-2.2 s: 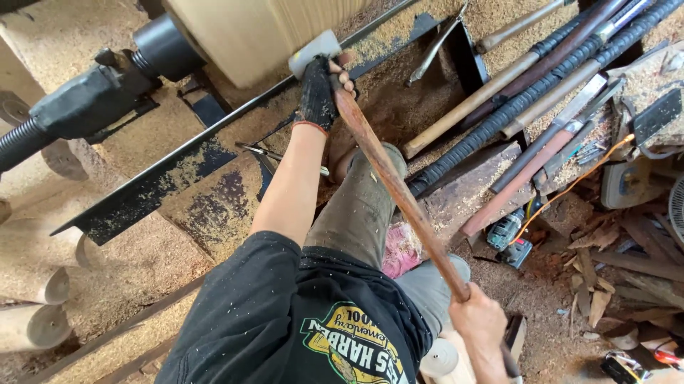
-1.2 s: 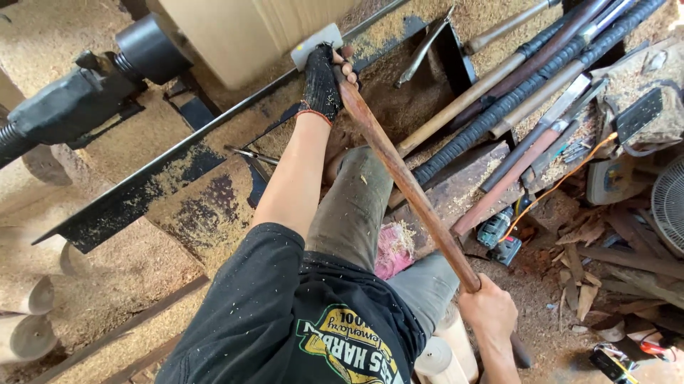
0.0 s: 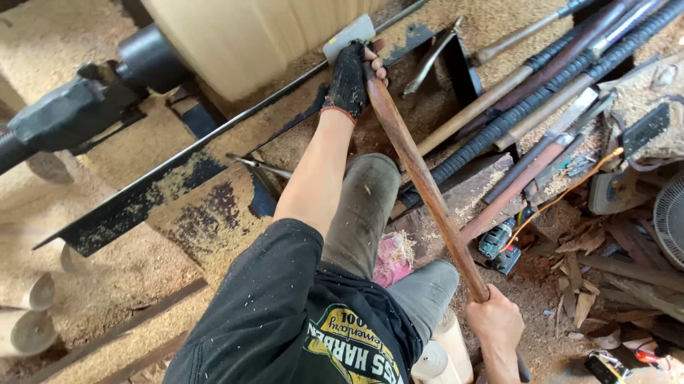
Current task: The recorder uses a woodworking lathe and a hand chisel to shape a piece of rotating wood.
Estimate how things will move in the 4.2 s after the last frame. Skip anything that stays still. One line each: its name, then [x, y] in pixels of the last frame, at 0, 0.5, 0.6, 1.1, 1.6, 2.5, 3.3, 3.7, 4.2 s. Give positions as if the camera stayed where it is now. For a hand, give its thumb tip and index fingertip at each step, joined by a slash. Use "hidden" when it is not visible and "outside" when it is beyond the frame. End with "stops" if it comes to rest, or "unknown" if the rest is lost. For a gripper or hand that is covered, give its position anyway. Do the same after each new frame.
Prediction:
long wooden-handled chisel with wide flat blade: [426, 189] [407, 203] [404, 205] [398, 211] [400, 215] [402, 214] [393, 213] [396, 217] [386, 218]
left hand: [371, 50]/[381, 48] [326, 66]/[335, 71] [326, 70]/[328, 77] [312, 74]/[316, 83] [306, 78]/[311, 86] [299, 78]/[308, 88] [303, 78]/[314, 81] [297, 84]/[304, 94] [301, 81]/[305, 88]
right hand: [471, 289]/[479, 293] [464, 299]/[471, 294] [460, 298]/[468, 296] [455, 298]/[461, 298] [460, 302]/[467, 303] [466, 297]/[477, 295] [453, 299]/[462, 303] [461, 304]/[473, 307] [443, 305]/[451, 309]

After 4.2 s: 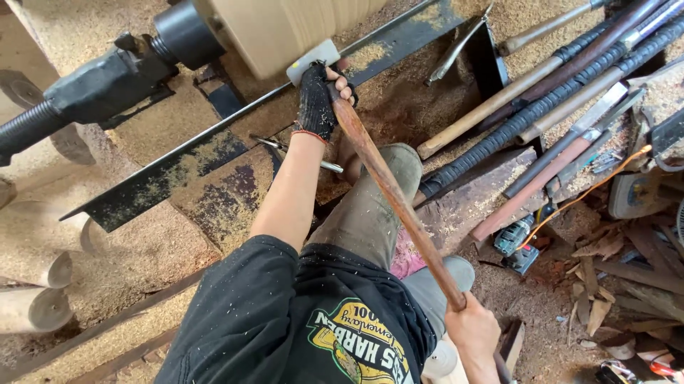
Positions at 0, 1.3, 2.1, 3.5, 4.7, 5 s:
long wooden-handled chisel with wide flat blade: [402, 207] [415, 204] [387, 207] [404, 206] [397, 205] [404, 206]
left hand: [328, 68]/[330, 75] [326, 74]/[340, 71] [316, 66]/[326, 77] [314, 72]/[321, 80] stops
right hand: [453, 298]/[461, 303] [466, 292]/[479, 293] [425, 299]/[436, 304] [461, 295]/[474, 293] [453, 297]/[466, 299] [463, 297]/[474, 297]

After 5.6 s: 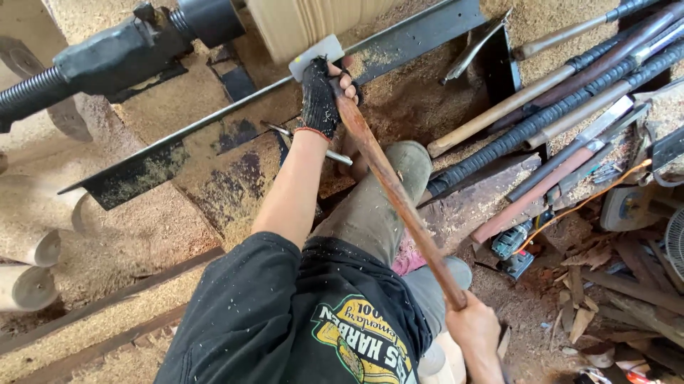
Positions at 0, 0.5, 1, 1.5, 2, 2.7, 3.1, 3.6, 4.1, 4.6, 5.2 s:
left hand: [321, 59]/[329, 70] [318, 61]/[330, 74] [319, 64]/[329, 75] [318, 63]/[327, 72] [313, 63]/[326, 75] [315, 66]/[322, 76] [313, 60]/[322, 74] [313, 63]/[324, 74] [318, 70]/[323, 77] [323, 74]/[335, 72] [316, 71]/[329, 69]
right hand: [445, 296]/[457, 300] [461, 294]/[473, 292] [459, 297]/[469, 299] [456, 296]/[464, 297] [469, 297]/[478, 294] [460, 294]/[470, 298] [449, 295]/[459, 297] [471, 294]/[481, 292] [469, 294]/[476, 293] [461, 296]/[469, 296] [450, 295]/[459, 298]

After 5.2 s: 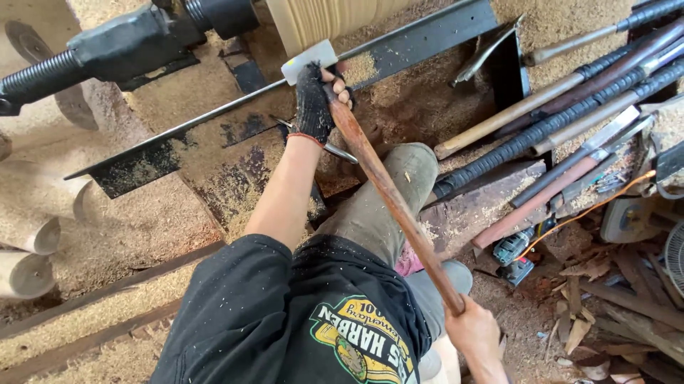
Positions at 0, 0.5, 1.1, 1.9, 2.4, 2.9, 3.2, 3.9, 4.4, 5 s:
long wooden-handled chisel with wide flat blade: [398, 207] [400, 205] [403, 204] [389, 206] [400, 207] [380, 206] [399, 206] [406, 204] [440, 199] [471, 196]
left hand: [326, 71]/[339, 70] [324, 71]/[330, 79] [322, 68]/[328, 77] [328, 76]/[333, 80] [332, 76]/[347, 73] [321, 76]/[334, 75] [320, 75]/[330, 78] [346, 71]/[357, 70] [379, 53]/[382, 61] [487, 79]/[482, 68]
right hand: [449, 300]/[458, 304] [454, 298]/[463, 299] [465, 303]/[474, 297] [438, 307]/[446, 304] [458, 305]/[468, 311] [430, 320]/[443, 320] [455, 304]/[465, 303] [453, 304]/[465, 303] [471, 297]/[481, 297] [445, 290]/[451, 294]

